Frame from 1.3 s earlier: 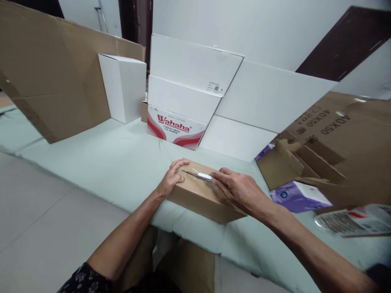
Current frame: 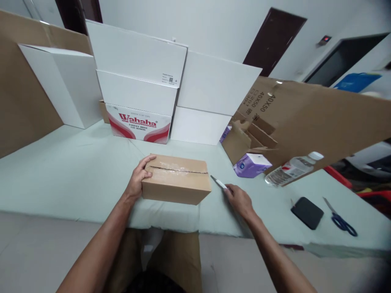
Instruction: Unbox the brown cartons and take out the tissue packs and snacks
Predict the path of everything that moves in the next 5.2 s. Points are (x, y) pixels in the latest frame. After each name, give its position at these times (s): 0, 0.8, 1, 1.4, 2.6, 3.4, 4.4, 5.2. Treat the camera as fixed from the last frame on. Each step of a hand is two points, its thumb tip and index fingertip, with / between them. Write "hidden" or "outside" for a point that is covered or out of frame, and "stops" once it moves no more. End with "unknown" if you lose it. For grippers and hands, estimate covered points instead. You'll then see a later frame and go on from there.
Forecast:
white utility knife: (221, 184) (222, 195) stops
purple tissue pack: hidden (176, 178) (176, 178) (176, 178) (176, 178) (173, 177) (174, 177) (168, 176)
left hand: (150, 173)/(154, 157) (136, 183)/(143, 182) (136, 184)/(146, 186) (147, 192)/(155, 183) (154, 189)/(145, 163) (156, 189)/(143, 166) stops
right hand: (227, 187)/(224, 187) (212, 195)/(208, 194) (211, 203)/(203, 201) (204, 198)/(198, 189) (214, 169)/(207, 159) (192, 182)/(187, 173) (183, 189)/(175, 170) (170, 173)/(183, 173)

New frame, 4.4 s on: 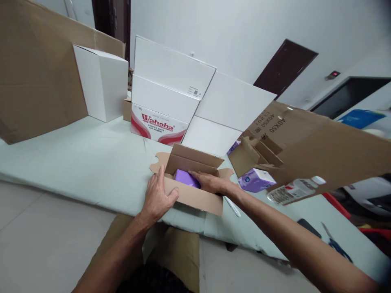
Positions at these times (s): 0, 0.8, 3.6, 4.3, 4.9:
brown cardboard carton: (192, 181) (191, 179) (208, 165) (208, 165) (207, 180)
purple tissue pack: (186, 179) (185, 177) (219, 205) (161, 184) (140, 178)
left hand: (172, 188)/(162, 164) (172, 187)/(163, 165) (195, 227)/(178, 179) (150, 201)/(138, 158) (124, 190)/(117, 162)
right hand: (193, 192)/(186, 173) (186, 175)/(196, 177) (225, 223)/(232, 201) (232, 209)/(234, 200) (220, 184)/(218, 192)

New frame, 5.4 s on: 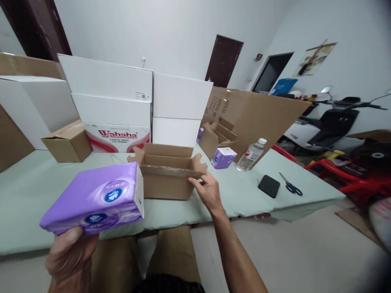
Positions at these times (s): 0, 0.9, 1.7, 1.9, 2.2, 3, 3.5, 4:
brown cardboard carton: (167, 173) (257, 176) (251, 169) (246, 167) (232, 156) (215, 143) (214, 138) (214, 138)
purple tissue pack: (98, 199) (151, 200) (156, 199) (158, 199) (161, 199) (165, 200) (179, 209) (233, 160)
left hand: (77, 212)/(71, 188) (145, 208)/(135, 180) (149, 202)/(141, 181) (153, 201)/(144, 181) (155, 200)/(147, 180) (161, 198)/(150, 180) (180, 218)/(171, 186) (166, 206)/(163, 195)
right hand: (190, 177)/(189, 178) (269, 191)/(272, 197) (260, 183)/(260, 191) (254, 178)/(254, 185) (239, 165)/(238, 169) (220, 148)/(225, 142) (186, 233)/(177, 183) (225, 160)/(245, 154)

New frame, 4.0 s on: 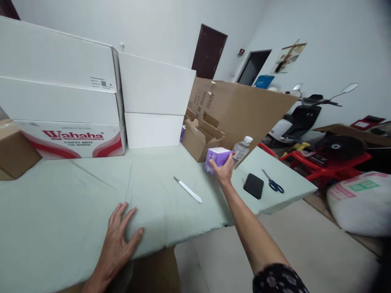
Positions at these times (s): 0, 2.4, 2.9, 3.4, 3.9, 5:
white utility knife: (189, 190) (189, 190) (189, 190) (189, 190) (189, 173) (124, 185)
purple tissue pack: (218, 160) (202, 154) stops
brown cardboard carton: (15, 151) outside (129, 187) (129, 188) (133, 188) (122, 200)
left hand: (139, 227)/(136, 212) outside (85, 209)/(85, 171) (95, 191)/(98, 168) (97, 192)/(101, 168) (87, 206)/(93, 176)
right hand: (209, 162)/(230, 154) (195, 175)/(195, 173) (195, 176)/(196, 173) (197, 176)/(195, 175) (189, 179)/(188, 182) (137, 183)/(140, 185)

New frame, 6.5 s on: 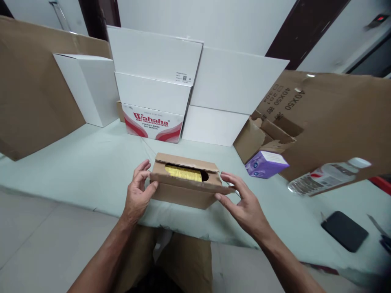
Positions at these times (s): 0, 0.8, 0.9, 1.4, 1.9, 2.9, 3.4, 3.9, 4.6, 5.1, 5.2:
brown cardboard carton: (185, 181) (185, 185) (186, 185) (189, 180) (190, 182) (194, 186) (201, 181) stops
yellow snack box: (183, 173) (183, 173) (183, 173) (183, 173) (183, 173) (214, 161) (211, 190) (215, 212) (203, 190) (136, 166) (133, 164)
left hand: (158, 180)/(153, 179) (159, 191)/(174, 188) (161, 193)/(176, 187) (163, 191)/(152, 160) (164, 189)/(149, 165) (171, 183)/(158, 159) (166, 217)/(158, 172) (169, 198)/(171, 176) (162, 213)/(157, 169) (94, 185)/(100, 157) (89, 182)/(94, 155)
right hand: (220, 191)/(221, 179) (188, 191)/(187, 191) (182, 188)/(183, 184) (201, 183)/(202, 165) (235, 180)/(230, 176) (243, 156)/(244, 144) (243, 162)/(234, 169) outside/(289, 237) (237, 236)/(259, 204) (252, 222)/(255, 205) (245, 213)/(247, 194)

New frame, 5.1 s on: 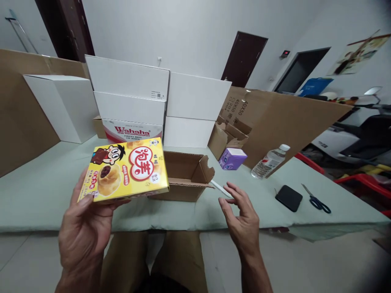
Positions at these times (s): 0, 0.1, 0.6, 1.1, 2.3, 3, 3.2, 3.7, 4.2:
brown cardboard carton: (183, 176) (183, 176) (178, 175) (215, 174) (246, 160) (242, 157) (239, 154) (230, 145) (233, 142)
yellow snack box: (125, 171) (121, 170) (114, 177) (131, 180) (171, 187) (169, 186) (171, 188) (171, 188) (199, 209)
left hand: (92, 188)/(93, 165) (86, 186)/(87, 164) (85, 190)/(87, 170) (109, 189)/(108, 170) (157, 186)/(152, 176) (158, 185)/(151, 176) (159, 186)/(153, 177) (161, 187)/(153, 176) (185, 201)/(180, 186)
right hand: (221, 198)/(221, 185) (217, 194)/(216, 179) (201, 184)/(199, 184) (240, 183)/(235, 184) (251, 169)/(249, 174) (251, 165)/(251, 170) (246, 161)/(246, 165) (234, 153)/(235, 149) (202, 200)/(191, 193)

